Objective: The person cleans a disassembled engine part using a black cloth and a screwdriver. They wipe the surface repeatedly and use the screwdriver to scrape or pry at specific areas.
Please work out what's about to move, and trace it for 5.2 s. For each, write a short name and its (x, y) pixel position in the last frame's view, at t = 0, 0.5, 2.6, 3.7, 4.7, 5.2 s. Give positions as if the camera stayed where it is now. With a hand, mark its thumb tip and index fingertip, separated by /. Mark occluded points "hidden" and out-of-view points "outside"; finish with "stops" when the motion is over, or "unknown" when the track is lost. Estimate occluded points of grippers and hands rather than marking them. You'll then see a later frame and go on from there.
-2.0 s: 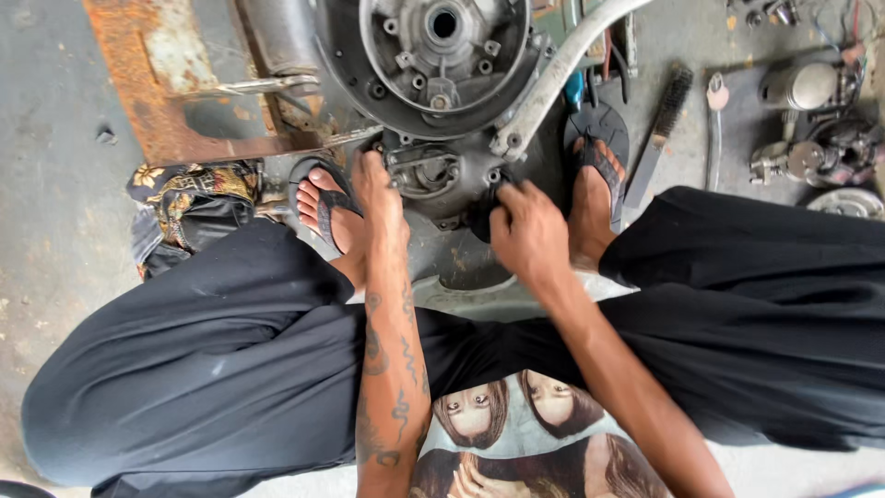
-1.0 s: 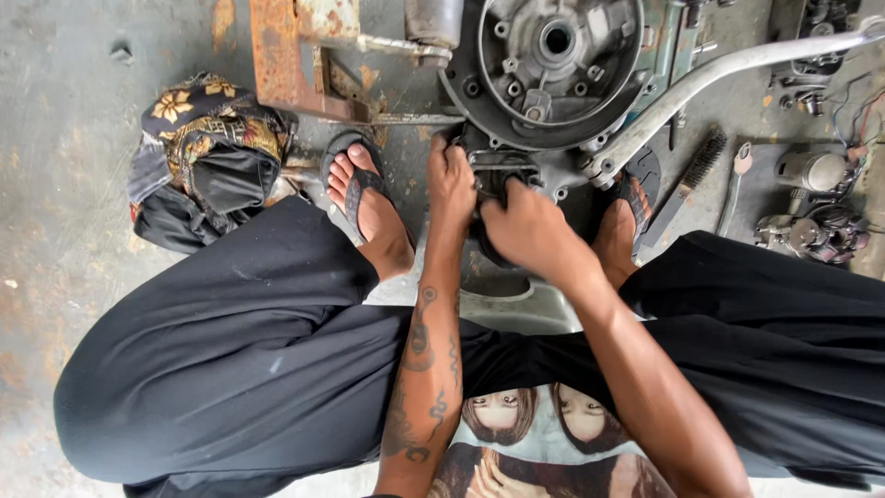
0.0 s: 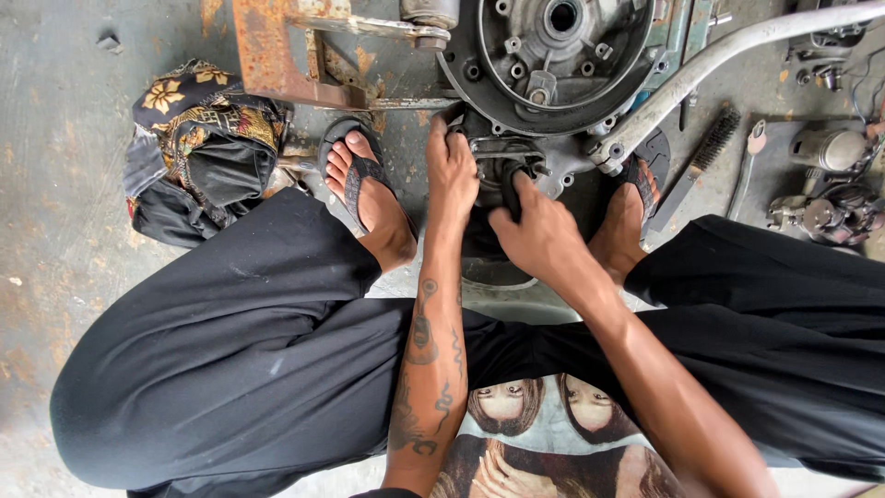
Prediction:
left hand: (464, 139)/(460, 125) (461, 148)/(459, 133) (450, 137)/(450, 116) (455, 143)/(436, 120) (450, 139)/(463, 121) (454, 126)/(475, 135)
right hand: (501, 212)/(513, 182) (504, 217)/(516, 197) (498, 228)/(510, 211) (511, 211)/(513, 204) (511, 245)/(525, 233) (487, 258)/(494, 252)

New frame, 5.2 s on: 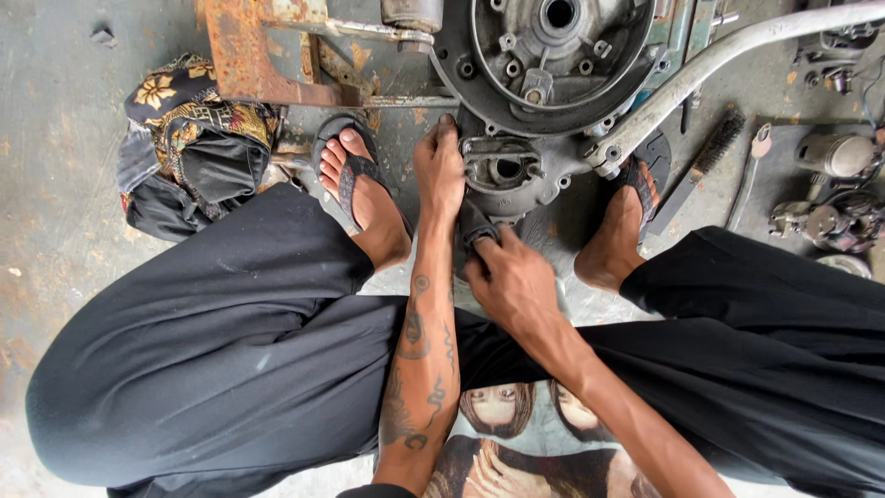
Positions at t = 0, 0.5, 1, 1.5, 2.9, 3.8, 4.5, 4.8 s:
right hand: (475, 259)/(483, 253) (493, 224)/(507, 218) (495, 231)/(494, 210) (488, 223)/(493, 211) (493, 209)/(505, 205) (481, 210)/(480, 205) (510, 205)/(500, 203) (496, 217)/(493, 204)

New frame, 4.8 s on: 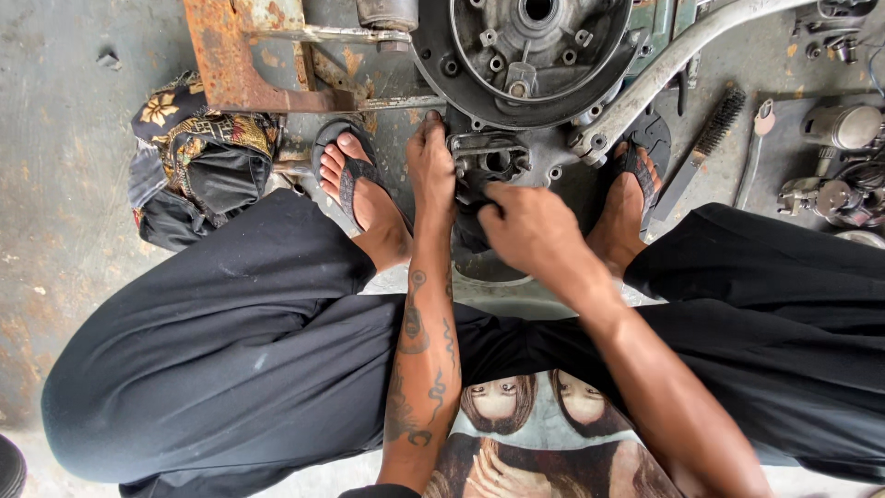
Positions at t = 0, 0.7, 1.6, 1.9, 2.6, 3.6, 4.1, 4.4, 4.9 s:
black cloth: (470, 224) (470, 222) (471, 205) (503, 219) (497, 219) (471, 225) stops
right hand: (489, 213)/(487, 201) (489, 211)/(503, 201) (480, 213)/(494, 213) (536, 229)/(546, 226) (524, 225)/(529, 227) (485, 201)/(483, 204) (505, 214)/(512, 208) (511, 217)/(524, 216) (498, 217)/(504, 222)

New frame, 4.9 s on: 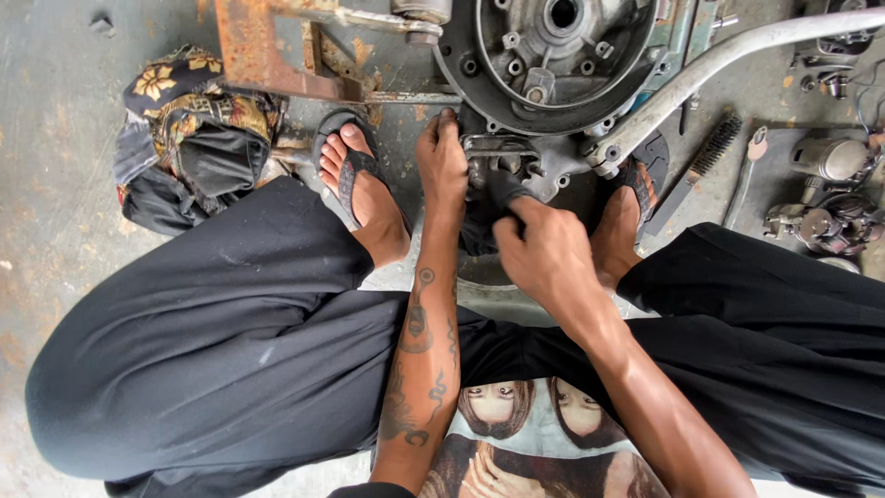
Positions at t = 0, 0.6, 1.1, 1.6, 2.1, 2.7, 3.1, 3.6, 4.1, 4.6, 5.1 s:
black cloth: (484, 217) (476, 203) (476, 188) (475, 200) (471, 214) (478, 200) (470, 218) (495, 174) (479, 208) (477, 221) (489, 218)
left hand: (448, 116)/(465, 124) (451, 113)/(452, 113) (441, 107)/(453, 103) (438, 105)/(446, 105) (448, 114)/(471, 118) (448, 116)/(469, 113) (455, 109)/(467, 102) (453, 111)/(473, 113) (448, 115)/(467, 114) (447, 120)/(466, 122) (447, 117)/(466, 122)
right hand: (509, 216)/(513, 221) (497, 186)/(496, 195) (491, 167)/(485, 168) (496, 162)/(479, 167) (483, 208)/(493, 199) (489, 211)/(492, 213) (483, 178)/(496, 199) (489, 190)/(496, 215) (494, 200)/(507, 218) (495, 203)/(504, 209) (515, 211)/(529, 222)

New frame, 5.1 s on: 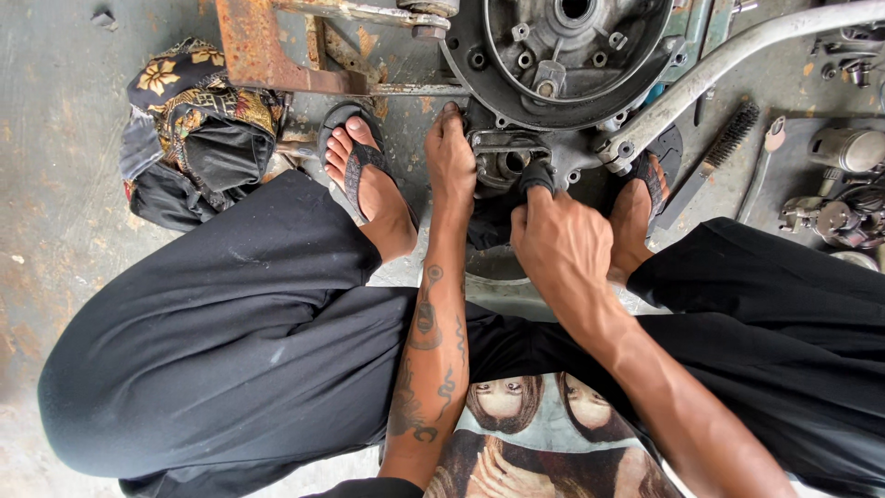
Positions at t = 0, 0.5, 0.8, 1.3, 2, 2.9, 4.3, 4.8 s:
black cloth: (498, 216) (488, 205) (488, 213) (501, 211) (506, 220) (491, 217) (480, 219) (485, 222)
right hand: (525, 209)/(539, 221) (509, 200)/(521, 206) (513, 206)/(526, 207) (526, 205)/(533, 217) (526, 242)/(544, 255) (515, 204)/(536, 214) (497, 205)/(509, 216) (513, 201)/(529, 213)

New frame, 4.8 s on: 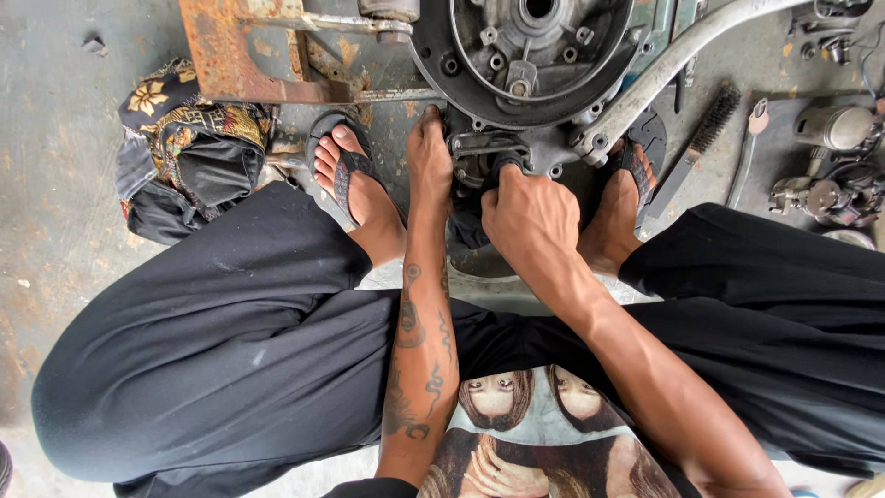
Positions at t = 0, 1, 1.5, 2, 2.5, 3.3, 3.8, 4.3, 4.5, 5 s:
black cloth: (470, 219) (459, 221) (461, 215) (463, 216) (476, 213) (494, 202) (514, 203) (517, 205) (521, 202) (540, 153)
right hand: (495, 196)/(513, 207) (477, 198)/(493, 208) (477, 204)/(489, 219) (481, 185)/(496, 198) (502, 188)/(526, 204) (505, 206)/(509, 201) (536, 168)/(534, 171) (556, 176)/(551, 199) (544, 172)/(551, 192) (529, 180)/(533, 194)

